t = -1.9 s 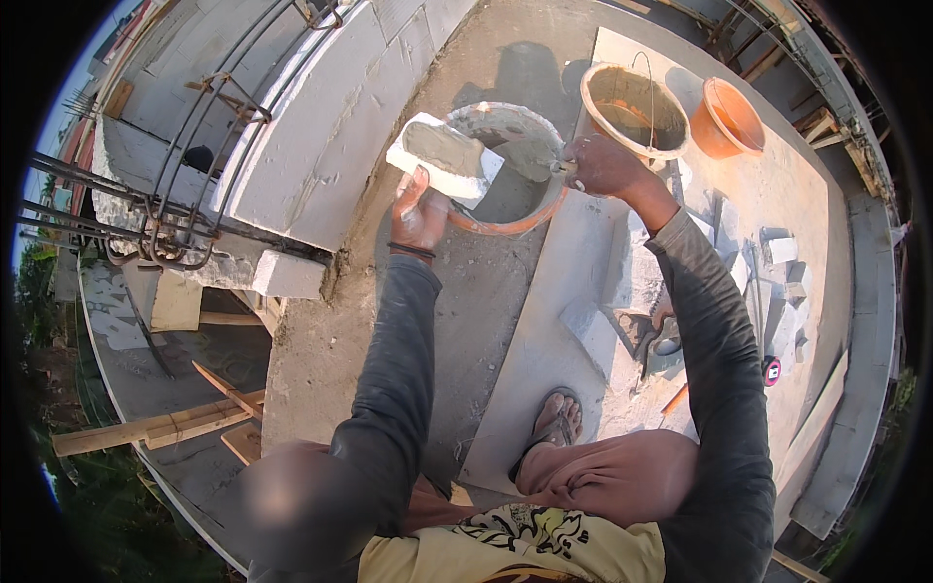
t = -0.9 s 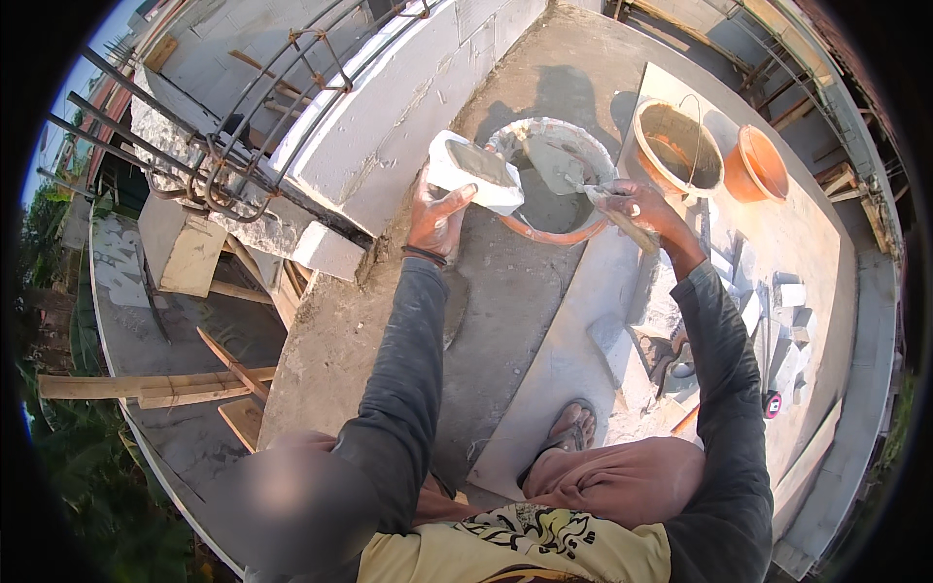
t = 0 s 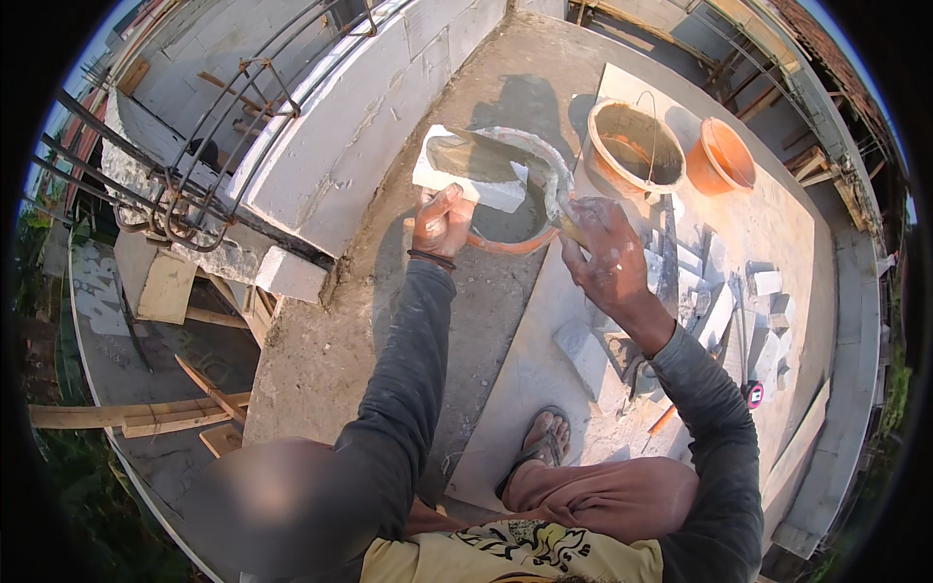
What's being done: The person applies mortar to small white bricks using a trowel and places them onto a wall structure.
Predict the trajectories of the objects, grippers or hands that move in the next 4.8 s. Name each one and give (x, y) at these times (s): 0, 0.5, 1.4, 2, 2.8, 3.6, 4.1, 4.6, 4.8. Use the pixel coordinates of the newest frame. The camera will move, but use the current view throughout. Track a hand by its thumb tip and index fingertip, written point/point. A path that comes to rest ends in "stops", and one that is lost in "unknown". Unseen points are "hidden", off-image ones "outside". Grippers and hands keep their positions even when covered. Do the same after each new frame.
small white brick with mortar: (471, 168) (473, 172) (461, 187) (471, 187) (429, 181) (372, 242) (355, 228) (353, 255) (298, 298)
mortar-smeared trowel with wooden handle: (548, 189) (558, 171) (544, 186) (511, 180) (518, 197) (506, 190) (548, 208) (547, 208) (478, 211)
left hand: (452, 192)/(448, 152) (451, 198)/(450, 159) (429, 201)/(446, 172) (444, 215)/(449, 175) (411, 208)/(409, 166) (356, 277)/(343, 231) (342, 262)/(330, 223) (342, 289)/(328, 246) (293, 336)/(272, 298)
right hand: (574, 240)/(569, 199) (580, 231)/(576, 185) (593, 238)/(572, 202) (569, 228)/(545, 193) (579, 258)/(557, 219) (525, 204)/(524, 200) (569, 219)/(563, 208) (579, 220)/(570, 204) (510, 221)/(502, 210)

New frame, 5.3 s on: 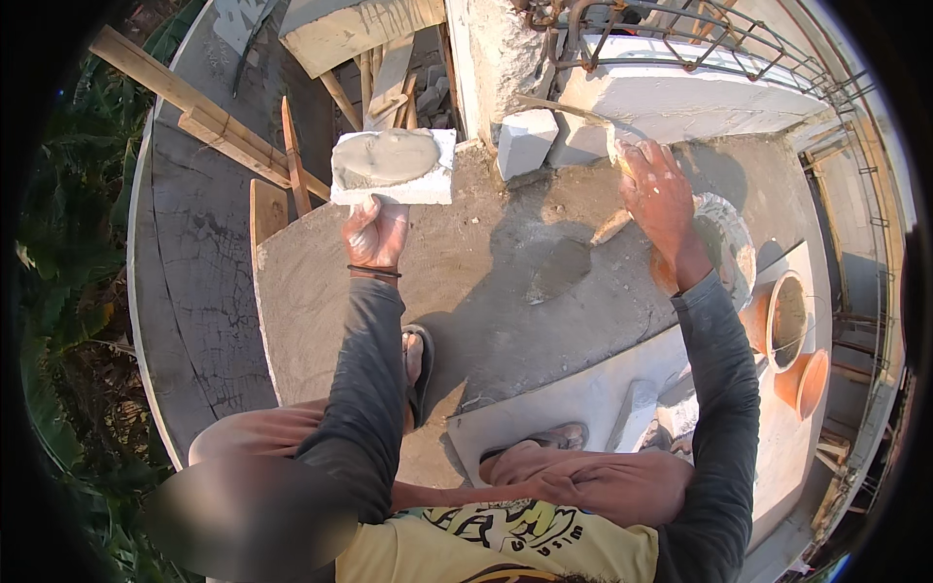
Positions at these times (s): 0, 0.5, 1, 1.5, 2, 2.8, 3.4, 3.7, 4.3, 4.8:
small white brick with mortar: (392, 166) (402, 177) (404, 181) (421, 185) (425, 168) (487, 154) (497, 142) (434, 114) (376, 147) (386, 148)
mortar-smeared trowel with wooden handle: (601, 128) (582, 147) (604, 153) (543, 181) (567, 195) (735, 274) (731, 300) (721, 289) (593, 134) (593, 128)
left hand: (374, 202)/(364, 157) (383, 214)/(374, 165) (385, 216)/(375, 169) (397, 222)/(387, 172) (403, 205)/(394, 155) (466, 186)/(461, 131) (470, 171)/(463, 122) (415, 149)/(403, 104) (353, 184)/(344, 138) (370, 188)/(358, 143)
right hand: (631, 179)/(624, 143) (611, 177)/(607, 153) (608, 204)/(615, 180) (550, 213)/(548, 206) (585, 225)/(594, 210) (736, 287)/(743, 282) (742, 315)/(740, 302) (743, 307)/(735, 291) (622, 179)/(616, 144) (630, 178)/(620, 144)

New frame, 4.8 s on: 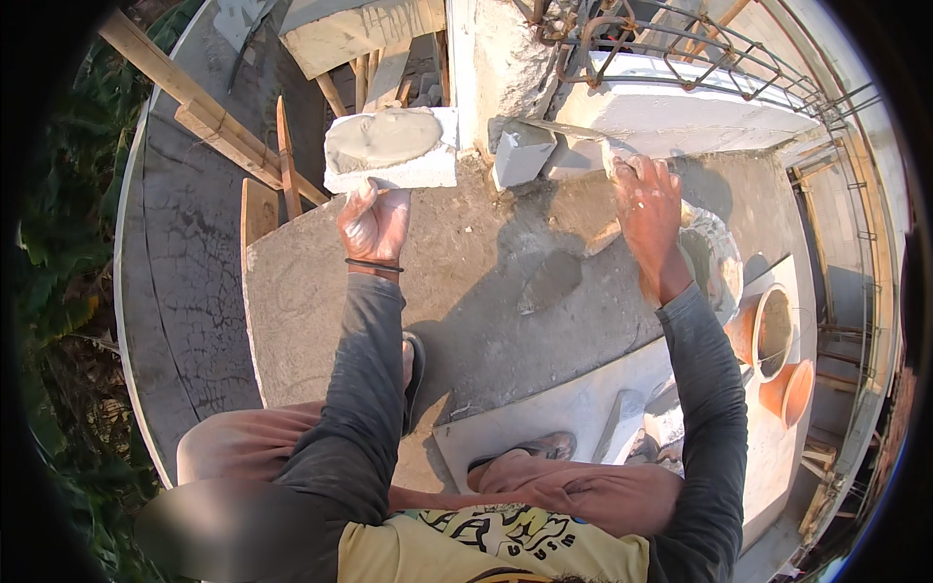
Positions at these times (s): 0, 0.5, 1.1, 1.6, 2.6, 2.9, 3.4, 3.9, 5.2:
small white brick with mortar: (391, 149) (402, 149) (408, 146) (423, 140) (501, 153) (546, 165) (589, 179) (601, 166) (561, 121)
mortar-smeared trowel with wooden handle: (595, 140) (605, 158) (608, 159) (575, 185) (675, 240) (697, 292) stops
left hand: (373, 188)/(362, 142) (384, 186)/(374, 144) (389, 182)/(377, 139) (399, 174)/(391, 127) (520, 171)/(465, 139) (582, 186)/(498, 161) (620, 244)/(556, 185) (591, 213)/(560, 169) (575, 53)/(571, 45)
right hand: (625, 190)/(617, 158) (631, 201)/(625, 170) (631, 204)/(628, 172) (591, 192)/(580, 201) (678, 255)/(693, 228) (545, 224)/(584, 191) (537, 225)/(589, 205) (551, 183)/(596, 160) (520, 139)/(573, 139)

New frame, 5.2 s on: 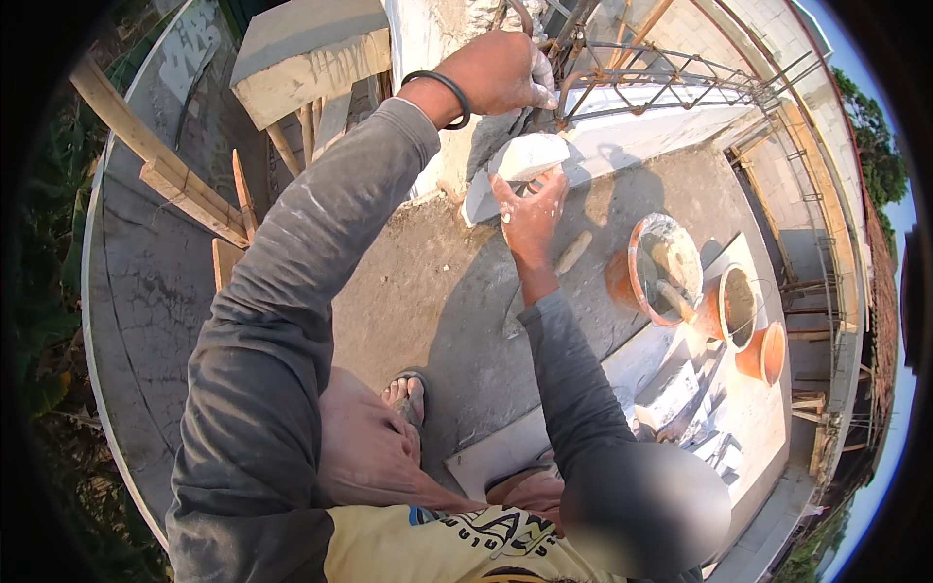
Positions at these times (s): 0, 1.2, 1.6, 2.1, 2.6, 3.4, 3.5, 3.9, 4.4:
small white brick with mortar: (529, 157) (528, 152) (526, 144) (524, 142) (518, 143) (529, 145) (528, 147) (521, 148) (536, 138)
left hand: (548, 100)/(543, 91) (570, 113)/(544, 90) (551, 108)/(534, 98) (496, 125)/(490, 117) (487, 128)/(489, 110) (517, 149)/(515, 124) (512, 152)/(514, 125) (508, 152)/(515, 124) (516, 160)/(523, 129)
right hand: (494, 178)/(540, 172) (493, 176)/(537, 168) (490, 173)/(548, 156) (487, 171)/(543, 156) (484, 171)/(546, 149) (494, 175)/(532, 156) (488, 177)/(540, 155) (495, 200)/(548, 181) (504, 183)/(549, 159)

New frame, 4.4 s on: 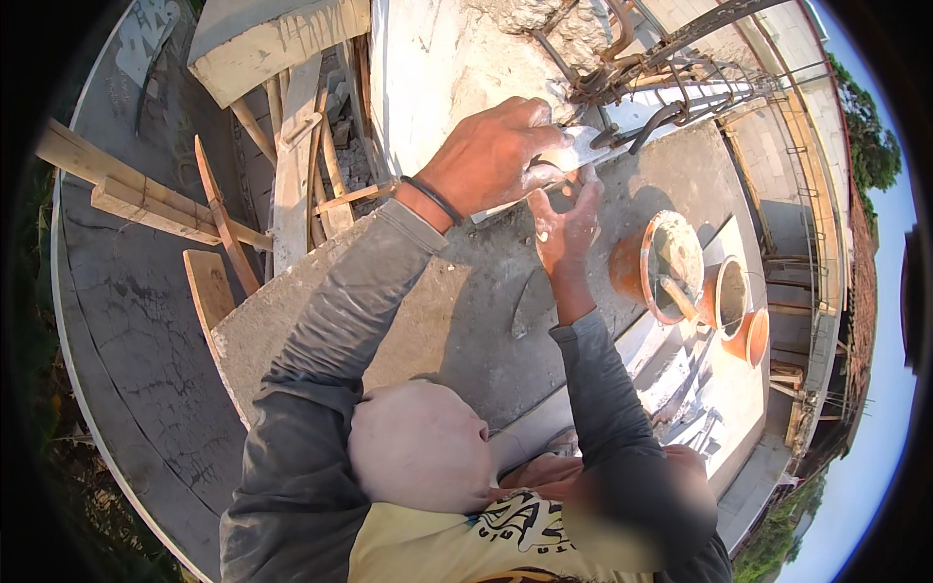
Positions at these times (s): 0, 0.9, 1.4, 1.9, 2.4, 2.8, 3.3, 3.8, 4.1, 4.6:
small white brick with mortar: (574, 147) (553, 158) stops
hatchet with orange wooden handle: (668, 462) (668, 462) (668, 462) (668, 462) (667, 468) (799, 349) (537, 240) (530, 231) (534, 222) (524, 205)
left hand: (554, 176)/(565, 140) (530, 163)/(545, 129) (509, 143)/(521, 109) (500, 134)/(504, 92) (527, 159)/(531, 113) (540, 164)/(547, 125) (539, 175)/(555, 128) stops
right hand: (526, 189)/(578, 163) (608, 291)/(619, 256) (641, 398)/(644, 394) (694, 451)/(691, 455) (652, 463)/(653, 467) (773, 365)/(767, 346) (505, 253)/(498, 246) (496, 236)/(487, 241) (504, 231)/(493, 235) (491, 215)/(490, 216)

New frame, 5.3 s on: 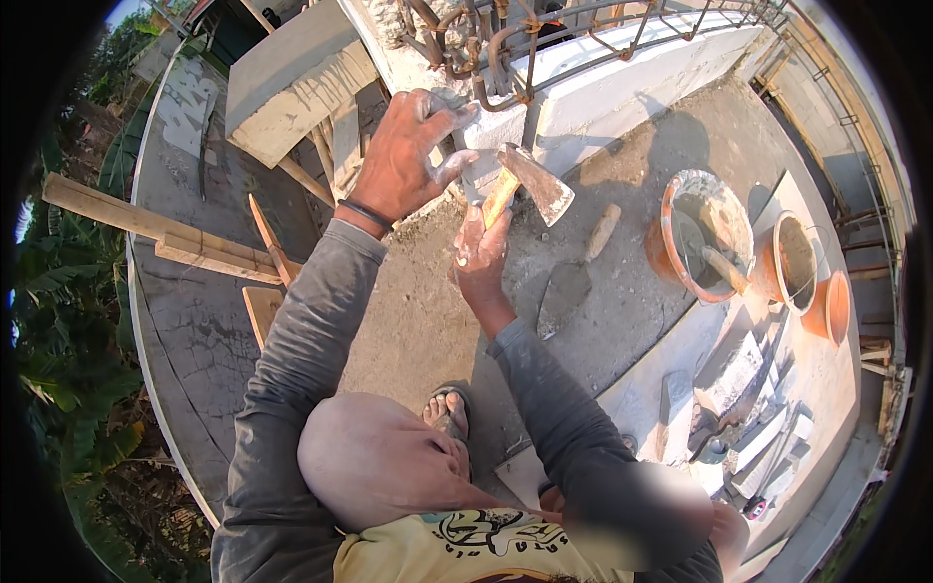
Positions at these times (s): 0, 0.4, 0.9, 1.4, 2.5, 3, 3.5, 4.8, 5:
hatchet with orange wooden handle: (499, 197) (536, 213) (495, 209) (501, 211) (517, 216) (533, 195) (549, 195) (714, 384) (748, 408)
left hand: (467, 155)/(469, 109) (471, 155)/(469, 105) (474, 159)/(472, 107) (477, 156)/(476, 105) (478, 158)/(467, 102) (490, 171)/(421, 117) (500, 168)/(431, 117) (390, 217)/(341, 178) (354, 245)/(329, 202)
right hand: (467, 212)/(473, 214) (509, 219)/(506, 227) (473, 226)/(477, 233) (472, 224)/(478, 231) (487, 231)/(493, 236) (499, 213)/(506, 207) (503, 203)/(523, 181) (724, 401)/(734, 391) (740, 417)/(749, 413)

